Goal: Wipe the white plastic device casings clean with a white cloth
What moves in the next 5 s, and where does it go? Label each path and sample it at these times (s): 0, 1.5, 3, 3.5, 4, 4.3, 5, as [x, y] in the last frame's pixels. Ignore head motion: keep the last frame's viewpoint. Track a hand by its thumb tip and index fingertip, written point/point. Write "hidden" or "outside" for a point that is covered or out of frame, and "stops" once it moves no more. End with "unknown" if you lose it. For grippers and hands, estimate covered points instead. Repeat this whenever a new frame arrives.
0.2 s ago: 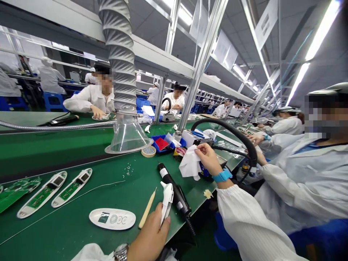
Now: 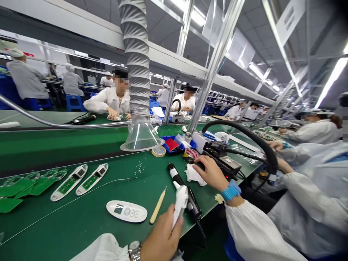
white thermometer body with nozzle: [180, 204] [269, 226] [278, 201] [232, 199] [166, 196] [156, 191] [155, 192]
white oval front cover: [127, 211] [280, 226] [272, 198] [268, 202] [199, 207] [165, 198] [159, 198]
left hand: [182, 218]/[181, 210] [303, 248]/[276, 245] [285, 204]/[294, 214] unknown
right hand: [193, 165]/[194, 164] [275, 213]/[273, 215] [266, 193]/[269, 195] [267, 193]/[268, 194] [215, 194]/[198, 187] [171, 190]/[165, 182] [157, 191]/[155, 185]

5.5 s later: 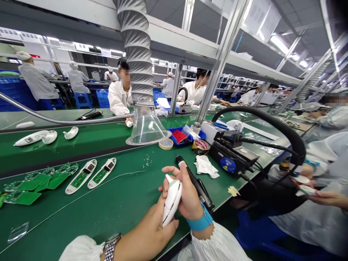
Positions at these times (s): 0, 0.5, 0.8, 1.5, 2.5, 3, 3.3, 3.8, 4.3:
white thermometer body with nozzle: [171, 199] [171, 198] [170, 195] [165, 194] [154, 181] [153, 177] stops
white cloth: [206, 166] [206, 166] [206, 166] [206, 166] [201, 164] [160, 187] [160, 186] [161, 192] [160, 190]
white oval front cover: [177, 203] [175, 203] [174, 199] [170, 199] [158, 184] hidden hidden hidden hidden
left hand: [177, 220]/[176, 198] [171, 222]/[171, 201] [170, 213]/[169, 192] [174, 213]/[171, 196] [159, 195]/[157, 186] [160, 193]/[159, 184] [157, 195]/[159, 187] [158, 198]/[160, 189] [157, 198]/[160, 190]
right hand: [183, 161]/[164, 170] [175, 160]/[165, 176] [177, 158]/[165, 170] [165, 159]/[154, 164] [201, 163]/[201, 162] [163, 182]/[158, 178] [162, 183]/[155, 180] stops

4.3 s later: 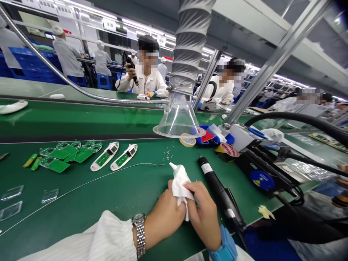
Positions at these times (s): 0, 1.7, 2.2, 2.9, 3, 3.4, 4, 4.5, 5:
white thermometer body with nozzle: [179, 175] [164, 167] [167, 178] [188, 202] [187, 208] [182, 212] [162, 202] [159, 211] [216, 209]
white cloth: [183, 189] [238, 185] stops
white oval front cover: hidden [170, 169] [173, 177] [188, 193] [188, 196] [187, 202] [185, 190] [168, 198] [159, 194]
left hand: [180, 198]/[182, 189] [177, 176]/[168, 167] [178, 175]/[176, 179] [183, 213]/[179, 202] [184, 222]/[181, 217] [195, 234]/[187, 228] [163, 192]/[165, 173] [157, 183]/[160, 171] [199, 201]/[202, 172]

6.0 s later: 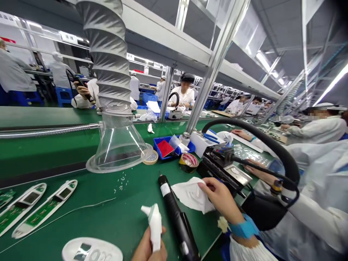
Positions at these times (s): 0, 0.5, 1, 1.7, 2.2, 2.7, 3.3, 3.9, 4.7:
white thermometer body with nozzle: [155, 226] [155, 224] [154, 222] [159, 231] [158, 228] [157, 233] [156, 229] [157, 230] hidden
white cloth: [193, 194] [187, 133] [187, 132] [177, 254] [167, 246] [174, 257] [165, 245] [167, 249] [168, 255]
right hand: [199, 181]/[201, 185] [187, 127]/[188, 130] [185, 132]/[185, 131] [171, 235]/[168, 232] [164, 248]/[157, 241] [165, 249]/[164, 240] [161, 244]/[156, 243] [162, 248]/[156, 248] [161, 248]/[156, 248]

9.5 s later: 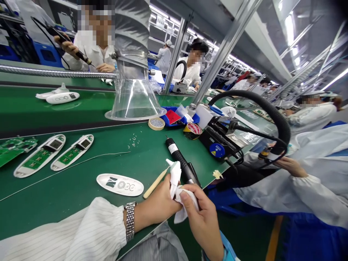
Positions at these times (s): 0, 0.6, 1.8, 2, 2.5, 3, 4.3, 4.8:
white cloth: [185, 203] [187, 197] [179, 194] [180, 195] [180, 197] [180, 197] [181, 199] [181, 201]
left hand: [188, 203]/[181, 183] [191, 203]/[182, 183] [179, 198]/[179, 179] [178, 199]/[178, 182] [179, 199]/[179, 182] [176, 200]/[178, 183] [175, 198]/[177, 183] [178, 197]/[177, 183]
right hand: [182, 191]/[178, 191] [191, 188]/[187, 182] [177, 181]/[176, 185] [178, 182]/[178, 187] [177, 187]/[179, 190] [179, 185]/[179, 190] stops

